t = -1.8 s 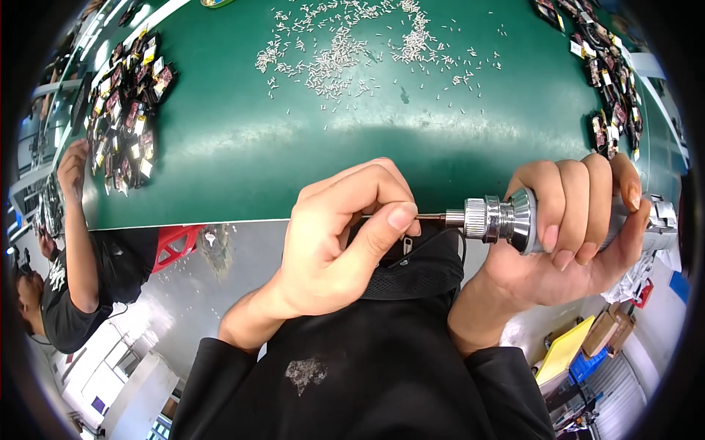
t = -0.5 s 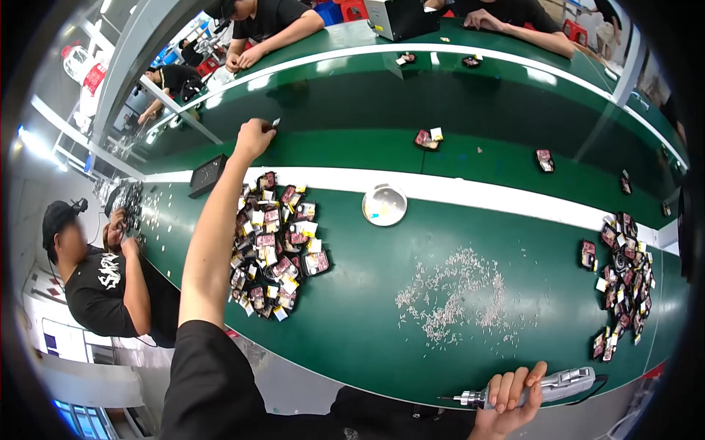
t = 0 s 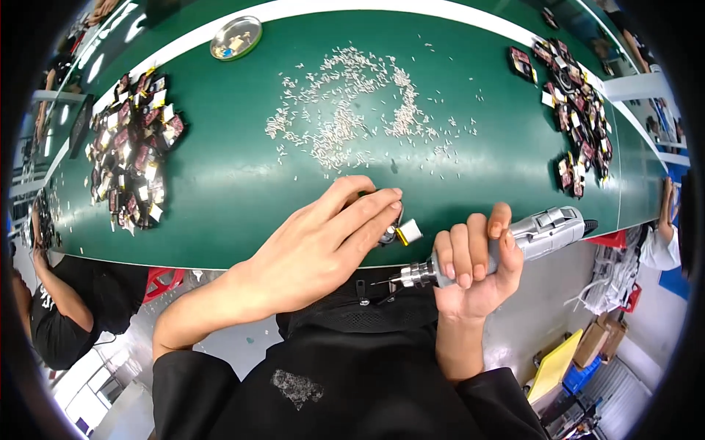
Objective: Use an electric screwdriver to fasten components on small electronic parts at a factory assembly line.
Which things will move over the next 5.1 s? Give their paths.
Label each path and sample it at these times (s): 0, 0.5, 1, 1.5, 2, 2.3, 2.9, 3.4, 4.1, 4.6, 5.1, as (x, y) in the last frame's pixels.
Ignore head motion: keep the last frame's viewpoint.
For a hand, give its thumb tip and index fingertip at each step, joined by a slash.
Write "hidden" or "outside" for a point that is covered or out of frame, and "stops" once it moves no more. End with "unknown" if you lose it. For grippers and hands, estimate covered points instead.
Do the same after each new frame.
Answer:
silver electric screwdriver: (501, 249) (466, 273) (468, 270) (522, 247) (498, 228) (493, 224) (549, 247) (507, 222) (515, 228) (532, 261) (525, 261)
small black electronic part: (388, 222) (406, 228) (411, 233) (411, 239) (414, 241) (415, 233) (170, 175) hidden hidden hidden hidden
left hand: (361, 245)/(396, 206) (380, 232)/(401, 213) (378, 260)/(398, 226) (372, 264)/(394, 230) (375, 258)/(393, 231) (377, 256)/(396, 226) (172, 204)/(154, 170) (215, 116)/(213, 90) (293, 117)/(288, 121) (387, 255)/(388, 256) (389, 253)/(395, 268)
right hand: (510, 229)/(498, 232) (427, 268)/(425, 265) (433, 268)/(423, 265) (610, 241)/(569, 234) (579, 209)/(534, 214) (554, 209)/(513, 218) (574, 251)/(552, 228) (517, 202)/(503, 206) (519, 218)/(505, 221) (594, 241)/(583, 242) (588, 238)/(574, 236)

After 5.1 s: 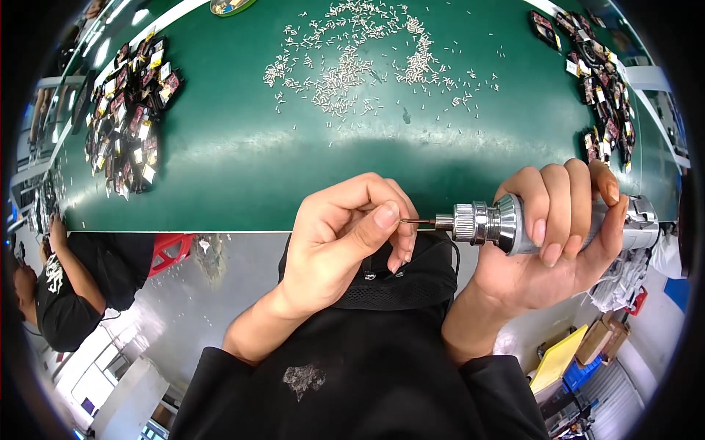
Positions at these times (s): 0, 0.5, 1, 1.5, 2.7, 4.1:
silver electric screwdriver: (556, 225) (558, 206) (526, 204) (534, 196) (484, 250) (535, 206)
small black electronic part: outside outside outside outside (427, 194) (426, 195)
left hand: (392, 204)/(400, 226) (394, 188)/(398, 182) (153, 4)/(137, 9) outside (385, 210)/(415, 187) (382, 235)/(415, 194)
right hand: (627, 201)/(613, 197) (619, 184)/(607, 177) (543, 176)/(531, 180) (540, 178)/(525, 181) (459, 243)/(453, 241) (604, 188)/(578, 176)

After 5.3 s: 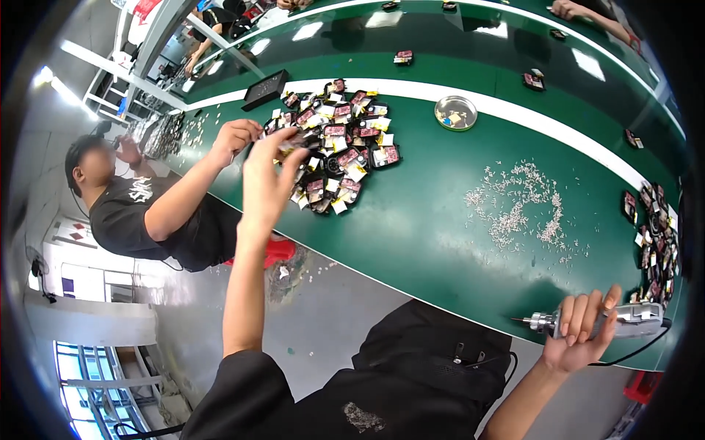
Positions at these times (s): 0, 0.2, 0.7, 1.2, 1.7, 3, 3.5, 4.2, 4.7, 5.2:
silver electric screwdriver: (600, 321) (585, 316) (589, 320) (587, 321) (584, 324) (584, 340) (586, 343) (589, 328) (580, 320) (584, 328)
small black electronic part: (403, 57) (403, 57) (403, 57) (403, 57) (403, 57) (403, 57) (403, 57) (403, 57) (324, 62) (400, 66)
left hand: (308, 157)/(300, 135) (283, 124)/(278, 109) (485, 164)/(488, 157) (472, 147)/(471, 145) (471, 202)/(475, 199) (517, 326)/(510, 333) (514, 328)/(504, 330) (459, 217)/(459, 216) (319, 70)/(316, 51) (397, 81)/(403, 60)
right hand: (617, 315)/(609, 308) (599, 302)/(591, 300) (593, 310)/(585, 311) (592, 310)/(585, 310) (597, 310)/(589, 311) (630, 327)/(623, 325) (629, 336)/(622, 329) (619, 314)/(612, 311) (594, 305)/(586, 306) (594, 314)/(586, 315)

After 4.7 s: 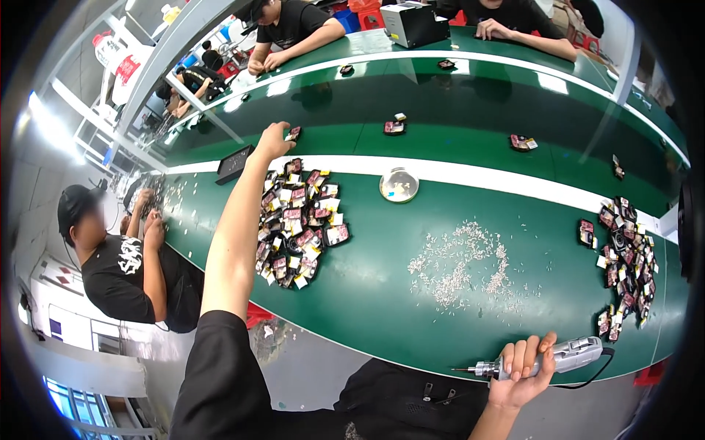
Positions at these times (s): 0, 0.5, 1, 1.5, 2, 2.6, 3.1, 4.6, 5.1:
silver electric screwdriver: (540, 361) (545, 368) (526, 394) (518, 392) (523, 392) (552, 365) (548, 357) (545, 362) (546, 368)
small black electronic part: (293, 134) (356, 144) (484, 356) (489, 359) (490, 360) (489, 364) (492, 359) hidden hidden
left hand: (288, 143)/(286, 124) (353, 160)/(359, 138) (457, 359)/(487, 345) (463, 363)/(489, 348) (461, 371)/(486, 353) (454, 372)/(483, 353) (456, 368)/(486, 351) (425, 226)/(426, 223) (444, 332)/(446, 328)
right hand: (554, 345)/(546, 348) (554, 353)/(546, 356) (527, 389)/(521, 388) (503, 384)/(496, 382) (509, 386)/(506, 382) (595, 355)/(570, 353) (561, 349)/(547, 351) (551, 354)/(541, 356) (572, 353)/(562, 354)

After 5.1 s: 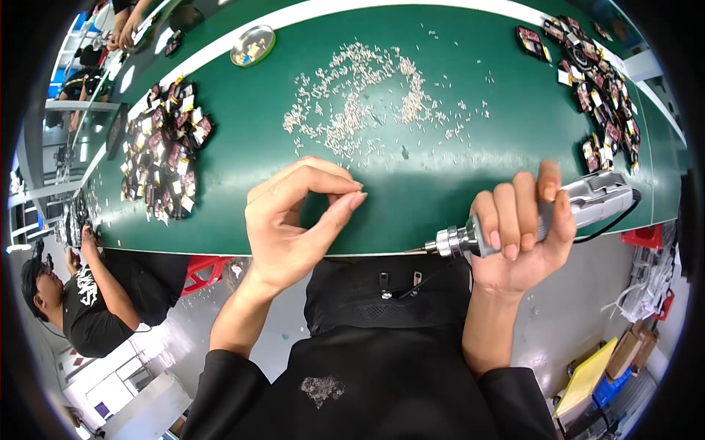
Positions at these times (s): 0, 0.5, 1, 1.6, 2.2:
silver electric screwdriver: (534, 220) (540, 233) (545, 247) (521, 222) (516, 221)
left hand: (354, 195)/(352, 187) (404, 244)/(413, 254) (419, 243)/(413, 247) (149, 66)/(146, 73) (176, 55)/(169, 48)

